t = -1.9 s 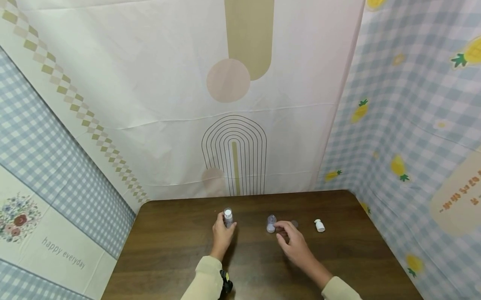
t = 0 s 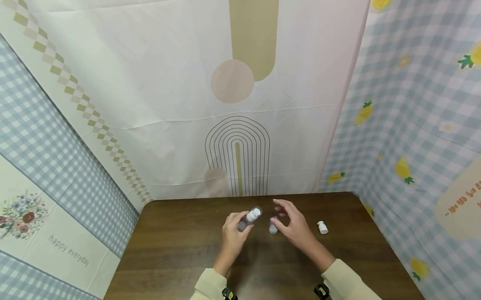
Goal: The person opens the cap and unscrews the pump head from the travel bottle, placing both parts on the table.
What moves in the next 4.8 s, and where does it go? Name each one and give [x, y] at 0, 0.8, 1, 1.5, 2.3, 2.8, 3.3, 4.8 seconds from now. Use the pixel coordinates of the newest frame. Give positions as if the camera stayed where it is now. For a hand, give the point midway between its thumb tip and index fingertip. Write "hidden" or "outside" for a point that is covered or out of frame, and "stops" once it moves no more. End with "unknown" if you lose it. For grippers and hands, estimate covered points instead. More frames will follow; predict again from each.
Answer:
clear travel bottle body: [244, 223] [256, 225] [257, 225] [259, 228] [259, 228] [257, 227] [255, 228] [256, 231]
clear plastic cap: [256, 212] [273, 218] [273, 218] [275, 219] [282, 218] [286, 216] [298, 218] [303, 237]
white pump head: [253, 215] [268, 219] [269, 220] [271, 221] [272, 221] [270, 221] stops
left hand: [253, 218] [264, 221] [264, 222] [264, 224] [265, 227] [263, 226] [261, 225] [262, 229]
right hand: [274, 210] [273, 217] [274, 218] [276, 218] [282, 217] [292, 212] [302, 215] [303, 235]

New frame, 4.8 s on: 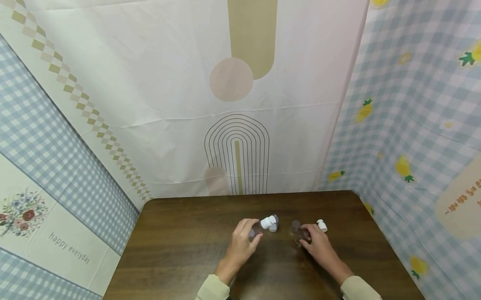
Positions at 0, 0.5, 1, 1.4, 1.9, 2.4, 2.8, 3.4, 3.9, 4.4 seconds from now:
white pump head: [268, 222] [268, 223] [269, 225] [271, 225] [273, 226] [276, 227] stops
right hand: [302, 234] [301, 237] [301, 237] [301, 231] [288, 222] [278, 226] [276, 228] [277, 228] stops

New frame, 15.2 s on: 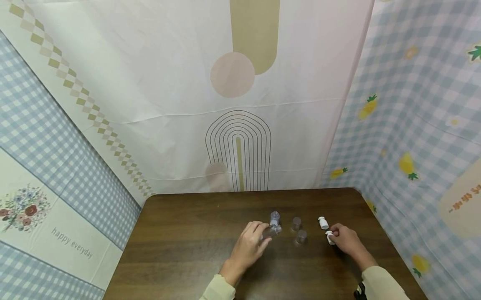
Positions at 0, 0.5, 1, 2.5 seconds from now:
clear travel bottle body: [268, 232] [269, 233] [271, 233] [277, 238]
right hand: [332, 233] [334, 231] [335, 223] [326, 216]

